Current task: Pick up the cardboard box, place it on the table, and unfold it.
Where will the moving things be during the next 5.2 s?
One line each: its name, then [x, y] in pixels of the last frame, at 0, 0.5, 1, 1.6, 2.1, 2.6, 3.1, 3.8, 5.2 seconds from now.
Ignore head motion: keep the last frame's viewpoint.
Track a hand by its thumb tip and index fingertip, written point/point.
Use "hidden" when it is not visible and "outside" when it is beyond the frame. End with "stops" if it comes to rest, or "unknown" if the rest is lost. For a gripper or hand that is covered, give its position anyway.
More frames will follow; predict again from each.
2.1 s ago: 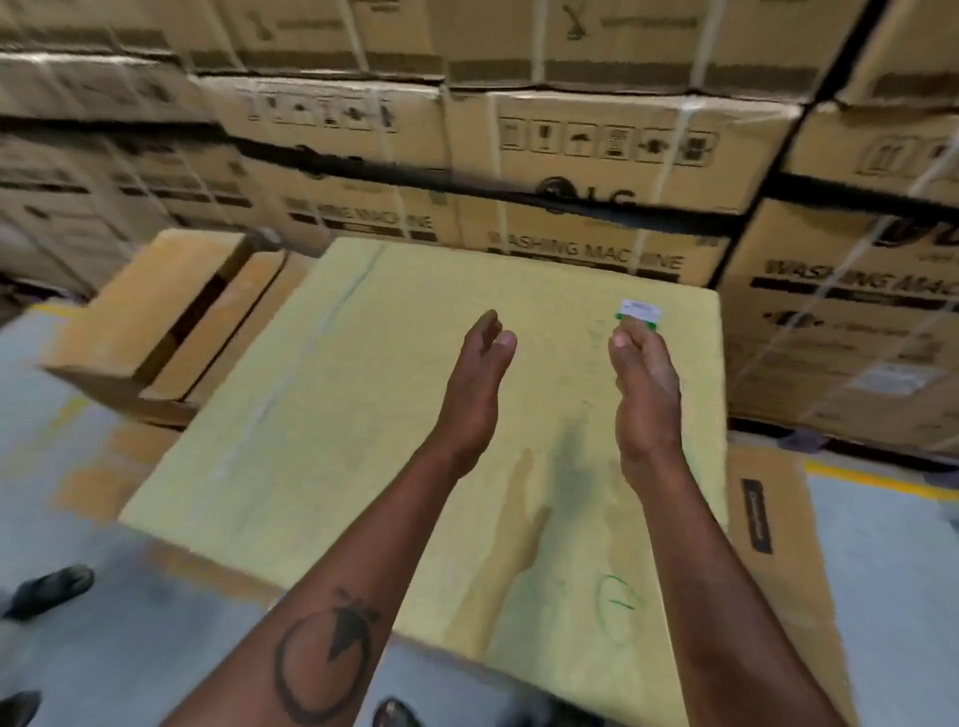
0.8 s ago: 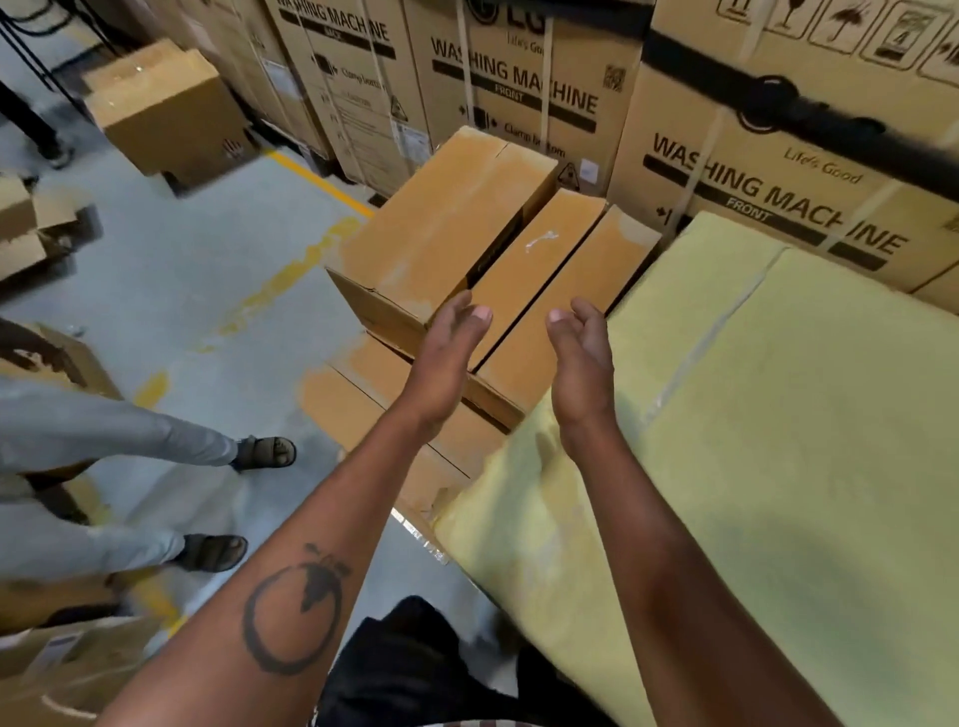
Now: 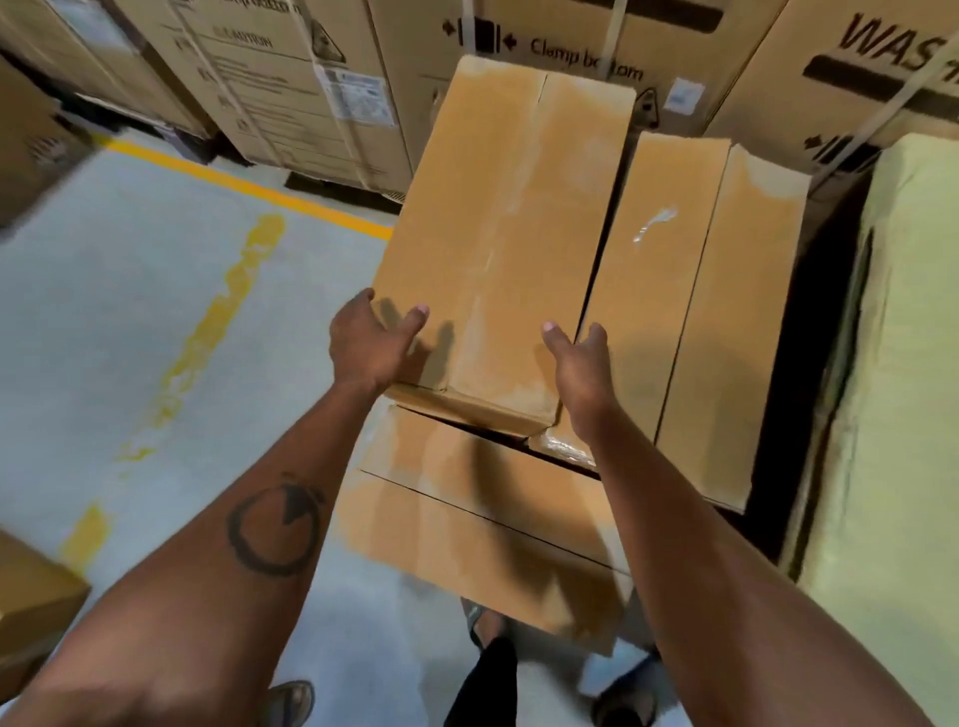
brown Crompton cardboard box: [502, 247] [482, 274] [473, 335] [503, 369] outside hidden outside outside outside
left hand: [425, 301]/[374, 300] [388, 343]/[355, 380] [388, 406]/[380, 400] [402, 517]/[321, 452] unknown
right hand: [547, 320]/[593, 324] [509, 368]/[560, 365] [493, 447]/[545, 425] [638, 514]/[682, 437] unknown

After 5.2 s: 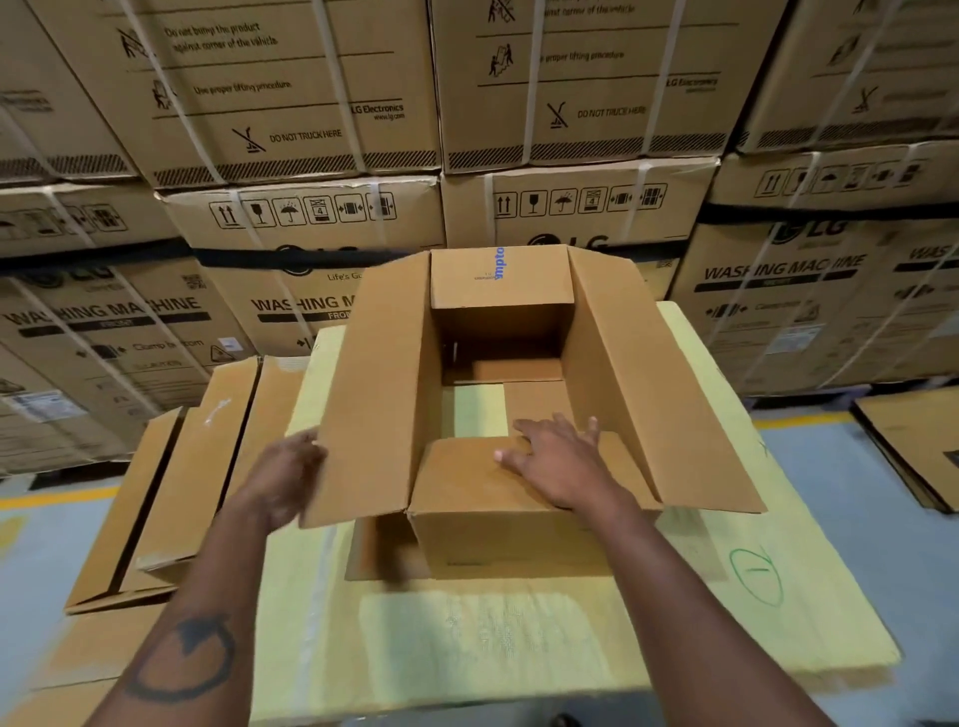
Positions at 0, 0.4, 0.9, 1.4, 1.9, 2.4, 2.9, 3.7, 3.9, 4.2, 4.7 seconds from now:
brown Crompton cardboard box: [509, 405] [515, 406] [515, 429] [531, 436] [524, 413] [503, 395] [531, 407] [503, 412] [485, 428] [477, 420] [468, 432]
left hand: [316, 457]/[340, 436] [398, 450]/[426, 381] [413, 425]/[433, 412] [482, 469]/[466, 443] [503, 486]/[480, 470] [545, 463]/[537, 479] [570, 467]/[544, 443] [524, 519]/[525, 515] [525, 605]/[528, 607] [522, 553]/[509, 522] [484, 437]/[503, 449]
right hand: [494, 447]/[513, 416] [485, 450]/[511, 396] [478, 618]/[491, 557] [529, 509]/[512, 489] [520, 479]/[507, 459] [566, 422]/[564, 393] [633, 414]/[632, 351] [606, 451]/[584, 404] [603, 462]/[574, 413] [594, 493]/[616, 442] [566, 459]/[577, 397]

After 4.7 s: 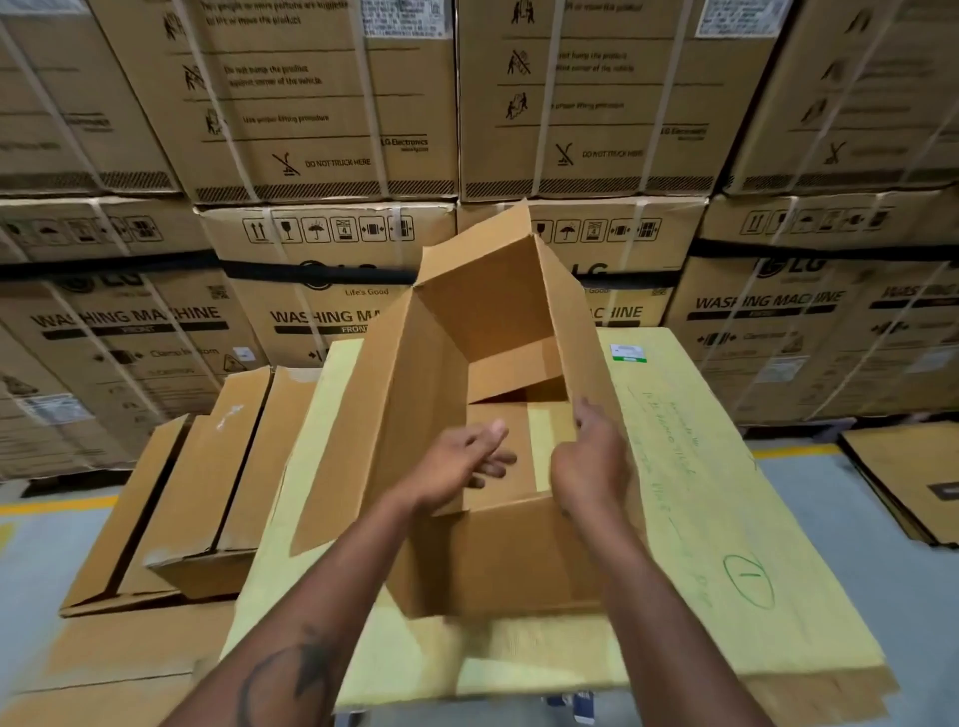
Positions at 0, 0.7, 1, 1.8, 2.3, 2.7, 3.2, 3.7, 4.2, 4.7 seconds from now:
brown Crompton cardboard box: [487, 420] [523, 419] [517, 419] [534, 394] [517, 393] [527, 403] [542, 420] [555, 429] [567, 407] [577, 422]
left hand: [505, 419]/[518, 437] [429, 413]/[445, 415] [416, 410]/[419, 400] [660, 465]/[612, 382] [669, 453]/[615, 371] [660, 466]/[627, 387] [539, 502]/[614, 460] [503, 542]/[539, 442] [460, 408]/[510, 390] [484, 342]/[462, 296]
right hand: [575, 446]/[585, 392] [611, 423]/[638, 425] [607, 407]/[619, 426] [654, 322]/[628, 340] [626, 407]/[624, 408] [672, 457]/[636, 484] [673, 361]/[677, 363] [647, 429]/[671, 423] [655, 486]/[671, 405] [660, 425]/[654, 414]

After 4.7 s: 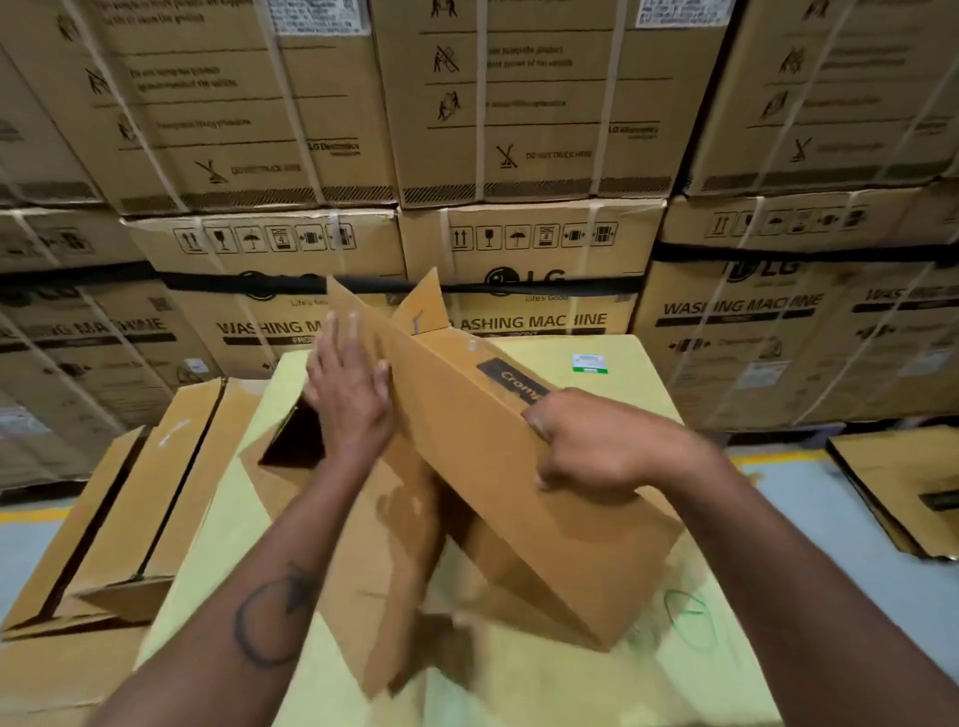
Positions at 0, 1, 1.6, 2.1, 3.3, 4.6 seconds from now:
brown Crompton cardboard box: [465, 465] [470, 523] [484, 531] [492, 524] [878, 485] hidden
left hand: [383, 369]/[356, 319] [403, 500]/[440, 552] [347, 580]/[333, 572] [383, 568]/[348, 567] [792, 505]/[789, 503] [742, 402]/[682, 399]
right hand: [538, 477]/[535, 462] [395, 537]/[402, 547] [533, 588]/[531, 586] [599, 551]/[646, 538] outside [763, 405]/[747, 393]

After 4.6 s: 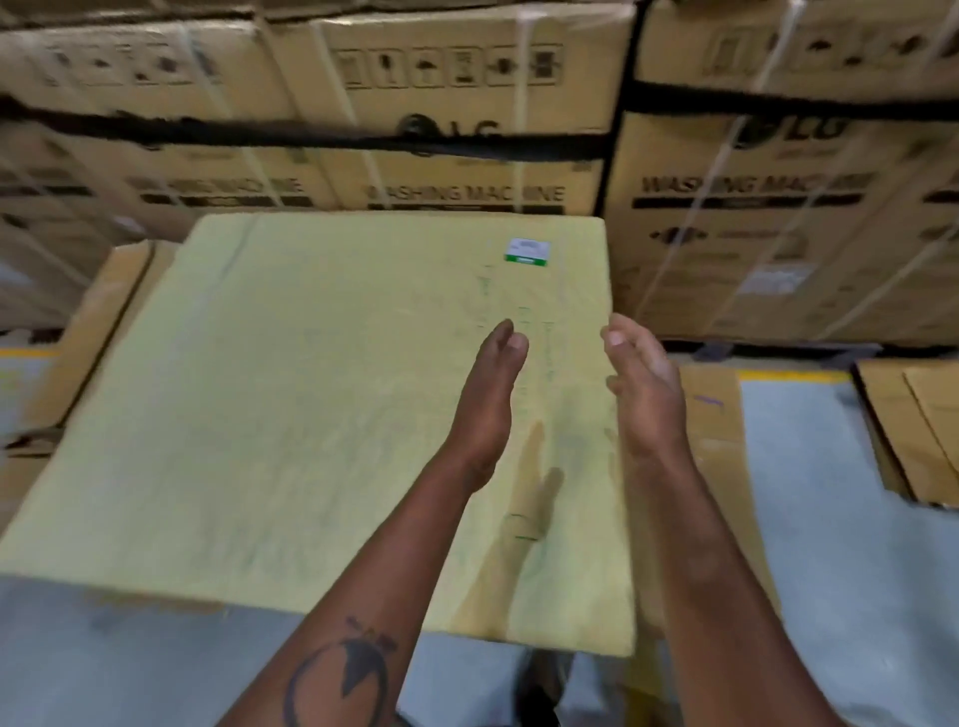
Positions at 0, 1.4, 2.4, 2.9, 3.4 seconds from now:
brown cardboard box with clear tape: [18, 483] [18, 483] [61, 520] [67, 528] outside
left hand: [527, 333]/[511, 315] outside [28, 537]/[25, 580] [46, 546]/[40, 572] outside
right hand: [605, 335]/[606, 316] outside [69, 490]/[94, 472] [63, 509]/[106, 471] outside

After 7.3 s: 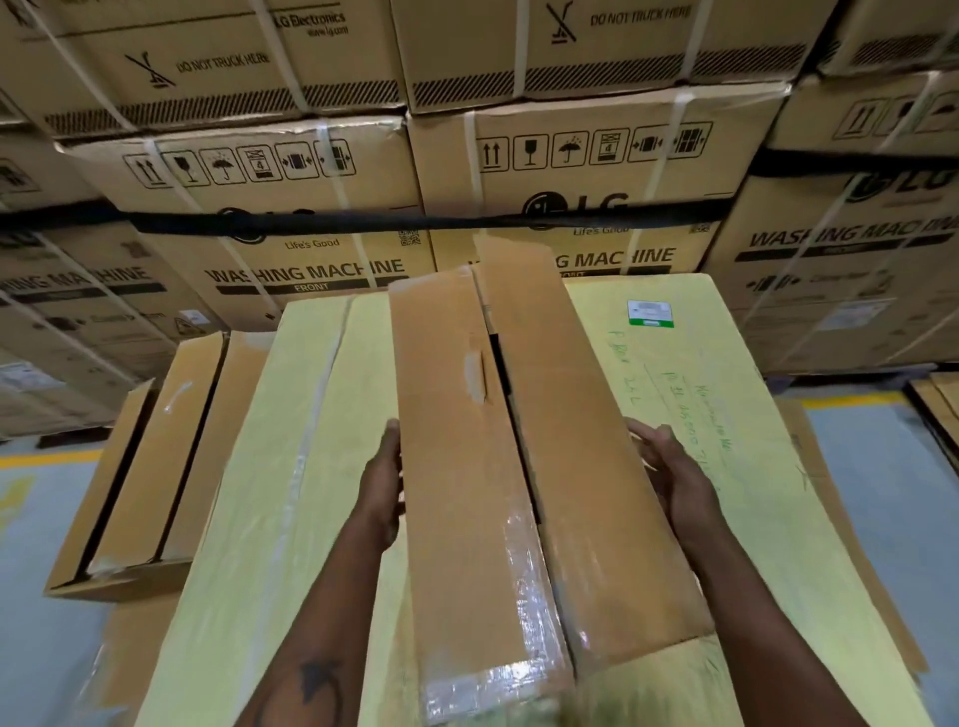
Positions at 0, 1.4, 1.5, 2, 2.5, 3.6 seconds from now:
brown cardboard box with clear tape: [524, 472] [490, 476] [482, 489] [506, 490] [494, 477] [489, 531]
left hand: [413, 423]/[436, 441] [519, 594]/[490, 488] [507, 592]/[491, 481] [359, 566]/[369, 460] [304, 600]/[309, 554] [384, 502]/[400, 504]
right hand: [639, 424]/[618, 419] [523, 488]/[525, 502] [570, 465]/[561, 459] [690, 508]/[687, 522] [607, 516]/[632, 499] outside/[483, 639]

